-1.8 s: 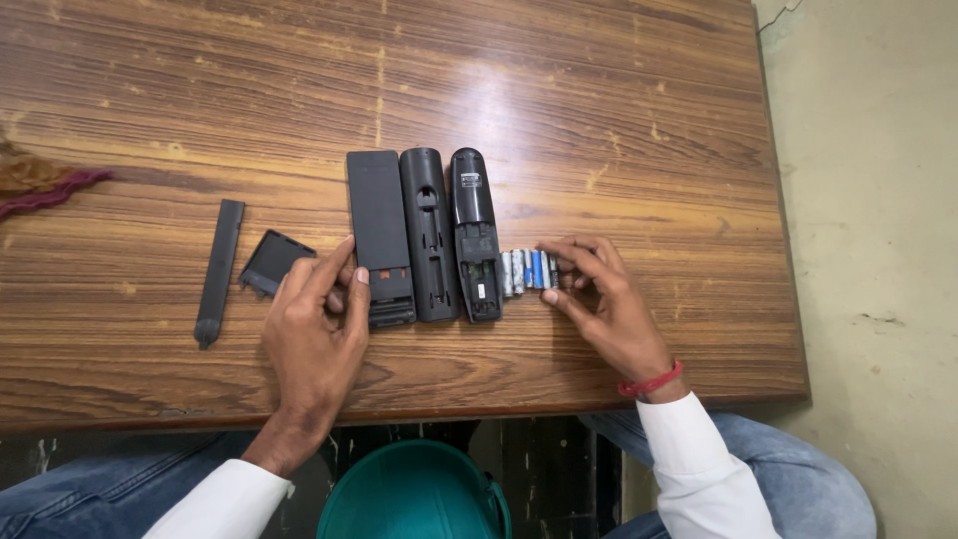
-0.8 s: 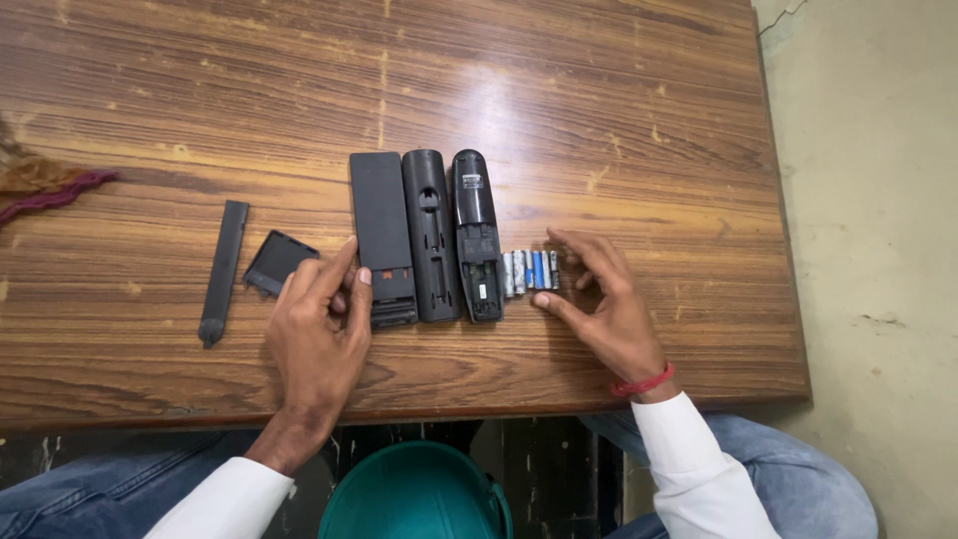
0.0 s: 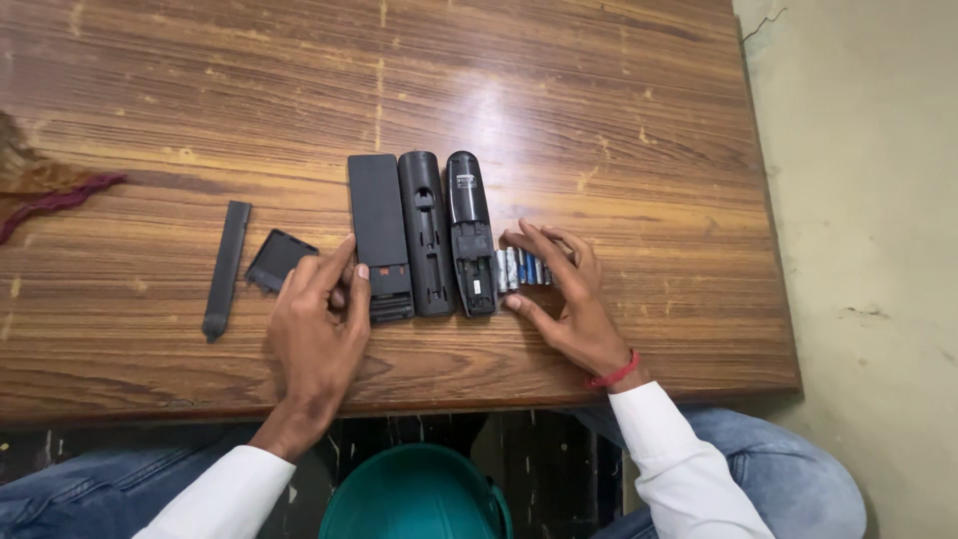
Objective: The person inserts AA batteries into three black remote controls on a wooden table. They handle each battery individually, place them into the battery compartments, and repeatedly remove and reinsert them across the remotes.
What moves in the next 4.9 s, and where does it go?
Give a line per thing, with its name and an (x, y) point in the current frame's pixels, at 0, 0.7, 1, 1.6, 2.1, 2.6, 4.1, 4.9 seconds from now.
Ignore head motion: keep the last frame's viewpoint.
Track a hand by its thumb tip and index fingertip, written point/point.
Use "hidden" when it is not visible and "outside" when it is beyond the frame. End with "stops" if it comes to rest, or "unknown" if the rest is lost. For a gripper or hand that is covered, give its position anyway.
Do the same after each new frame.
black battery: hidden hidden hidden hidden hidden hidden (546, 268) (457, 267)
left hand: (362, 273)/(352, 239) (365, 274)/(355, 239) (367, 278)/(357, 245) (372, 286)/(359, 256) (376, 284)/(358, 256) (374, 285)/(360, 262) (476, 429)/(457, 342) (452, 400)/(449, 339)
right hand: (502, 310)/(523, 225) (504, 306)/(528, 225) (506, 314)/(528, 231) (549, 285)/(557, 237) (569, 267)/(563, 246) (566, 257)/(559, 246) (548, 300)/(545, 242) (458, 294)/(460, 242)

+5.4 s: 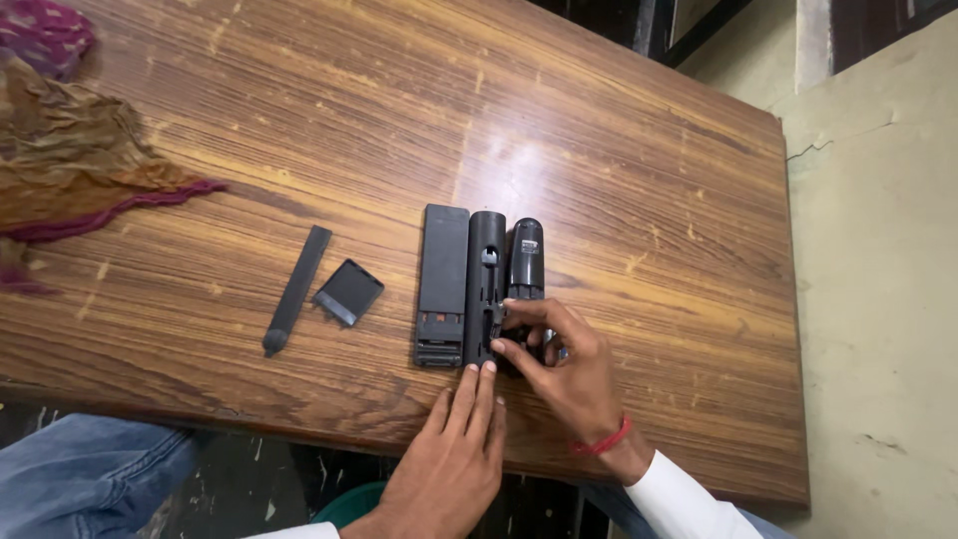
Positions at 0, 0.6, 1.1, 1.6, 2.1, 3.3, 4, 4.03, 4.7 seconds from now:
blue battery: (577, 337) (577, 337) (577, 337) (577, 337) (577, 337) (472, 285) (483, 271) stops
left hand: (490, 452)/(494, 397) (493, 456)/(492, 405) (486, 448)/(489, 396) (487, 448)/(495, 391) (488, 448)/(493, 395) (483, 303)/(482, 273) (506, 283)/(500, 256) (505, 284)/(501, 257) (502, 309)/(493, 267)
right hand: (498, 347)/(506, 305) (505, 336)/(503, 317) (515, 352)/(491, 315) (573, 342)/(573, 295) (573, 371)/(579, 314) (469, 442)/(475, 419) (455, 486)/(446, 447) (455, 486)/(446, 445) (449, 460)/(466, 385)

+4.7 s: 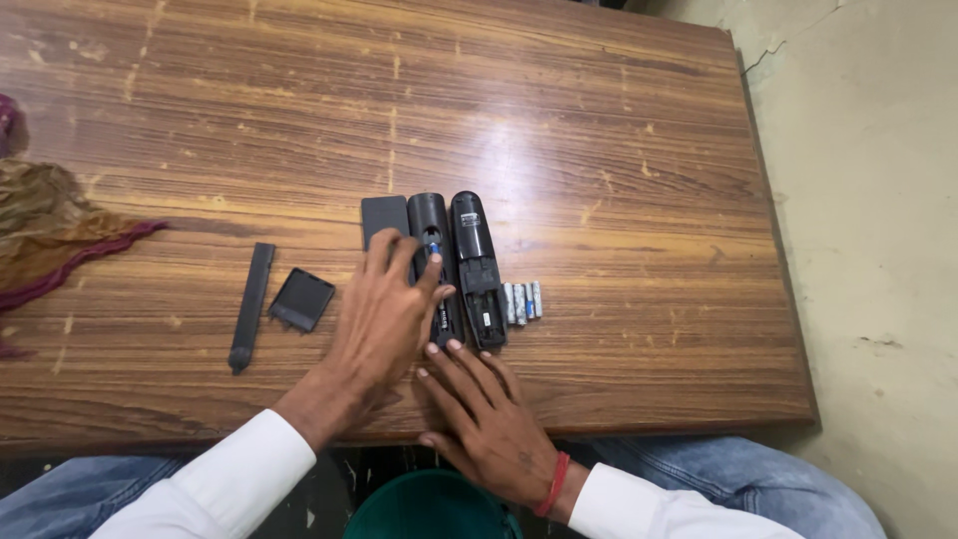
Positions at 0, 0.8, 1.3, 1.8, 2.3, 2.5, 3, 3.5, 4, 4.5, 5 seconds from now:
slim grey battery: (537, 299) (537, 299) (538, 302) (479, 339) (431, 295) (423, 325) (423, 333) (420, 332) (421, 330) stops
left hand: (450, 291)/(434, 252) (430, 287)/(429, 256) (429, 283)/(428, 262) (481, 347)/(480, 321) (431, 302)/(436, 278) (422, 315)/(435, 303) (369, 339)/(428, 317) (385, 336)/(403, 333) (378, 333)/(406, 331) (398, 317)/(422, 310) (417, 302)/(419, 304)
right hand: (420, 443)/(424, 369) (517, 331)/(521, 292) (539, 330)/(536, 285) (486, 371)/(485, 318) (463, 421)/(454, 372) (465, 424)/(450, 384) (460, 425)/(445, 389) (457, 423)/(440, 391) (458, 421)/(439, 391) (525, 327)/(517, 308) (536, 326)/(535, 281)

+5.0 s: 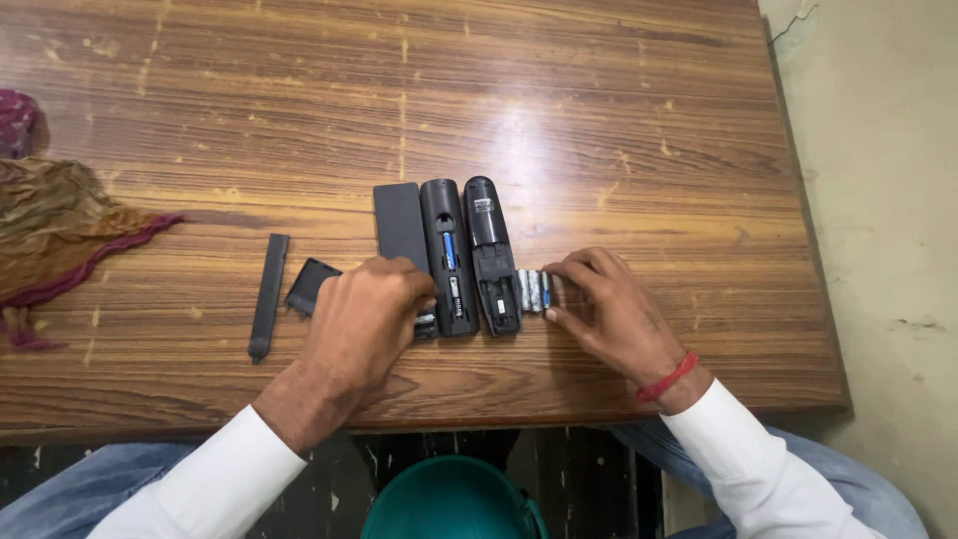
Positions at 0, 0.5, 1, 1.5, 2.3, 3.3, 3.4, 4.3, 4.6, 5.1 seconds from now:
blue and silver battery: (545, 290) (500, 316) (461, 294) (432, 328) (432, 330) (433, 329) (433, 329) hidden hidden hidden
silver battery: (534, 290) (534, 290) (534, 290) (534, 290) (534, 290) (534, 290) (534, 290) (555, 286) (542, 286) (505, 305)
left hand: (423, 298)/(425, 299) (490, 335)/(496, 311) (461, 309)/(466, 287) (428, 320)/(430, 293) (427, 339)/(413, 330) (408, 325)/(425, 310) (409, 320)/(429, 311) (475, 373)/(490, 312) (462, 366)/(491, 314) (453, 353)/(488, 314)
right hand: (550, 318)/(548, 270) (517, 350)/(505, 302) (489, 394)/(480, 354) (464, 438)/(450, 407) (463, 439)/(448, 408) (466, 440)/(456, 413) (481, 419)/(472, 402) (548, 301)/(556, 269) (542, 306)/(544, 263) (512, 326)/(507, 292)

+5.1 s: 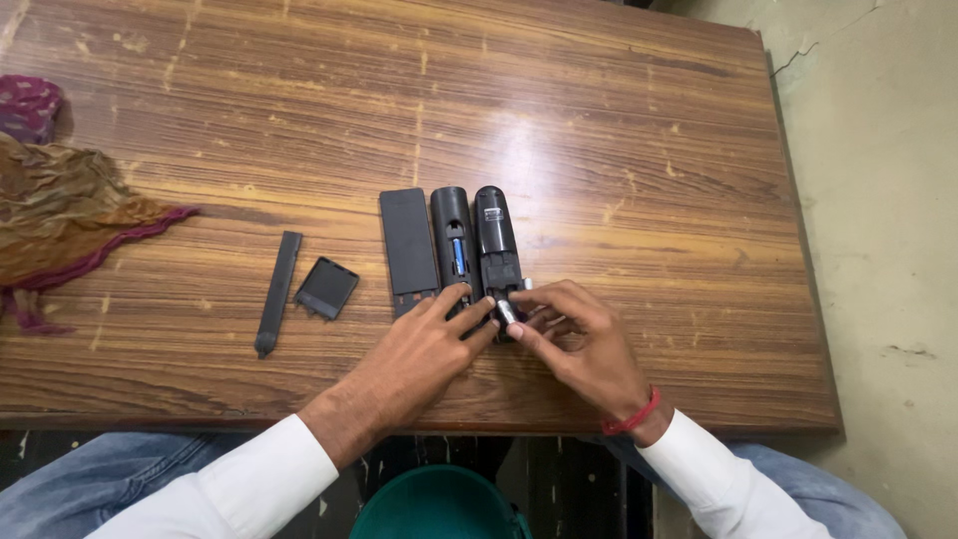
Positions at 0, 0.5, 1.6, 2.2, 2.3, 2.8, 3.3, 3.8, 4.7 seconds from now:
silver battery: (528, 284) (528, 284) (528, 284) (528, 284) (534, 295) (542, 284) (531, 293) (518, 304) (517, 301)
left hand: (454, 359)/(490, 322) (453, 359)/(487, 321) (460, 359)/(493, 321) (470, 356)/(497, 313) (468, 347)/(504, 312) (467, 357)/(513, 324) (466, 358)/(515, 335) (459, 360)/(515, 332) (471, 311)/(475, 268)
right hand: (515, 334)/(512, 301) (509, 339)/(508, 322) (506, 323)/(507, 313) (548, 291)/(544, 264) (541, 302)/(540, 261) (544, 300)/(541, 270) (535, 305)/(540, 272) (525, 309)/(521, 282) (541, 307)/(528, 275)

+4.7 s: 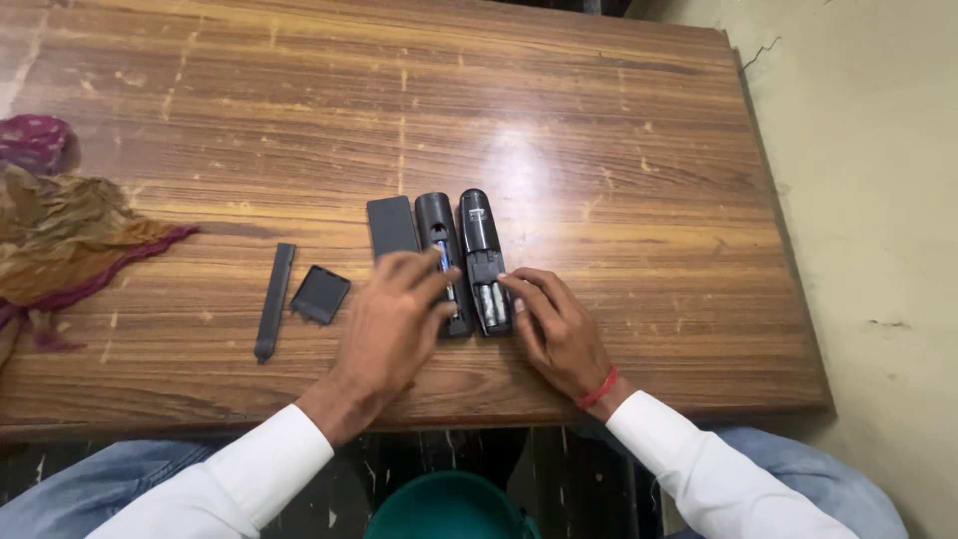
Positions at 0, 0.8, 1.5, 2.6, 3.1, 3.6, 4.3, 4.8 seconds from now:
left hand: (454, 313)/(456, 273) (452, 345)/(405, 267) (463, 345)/(403, 269) (451, 335)/(423, 276) (448, 335)/(419, 276) (442, 334)/(417, 278) (445, 332)/(420, 275) (448, 339)/(419, 277)
right hand: (519, 306)/(505, 276) (500, 323)/(513, 277) (487, 347)/(513, 288) (481, 343)/(505, 279) stops

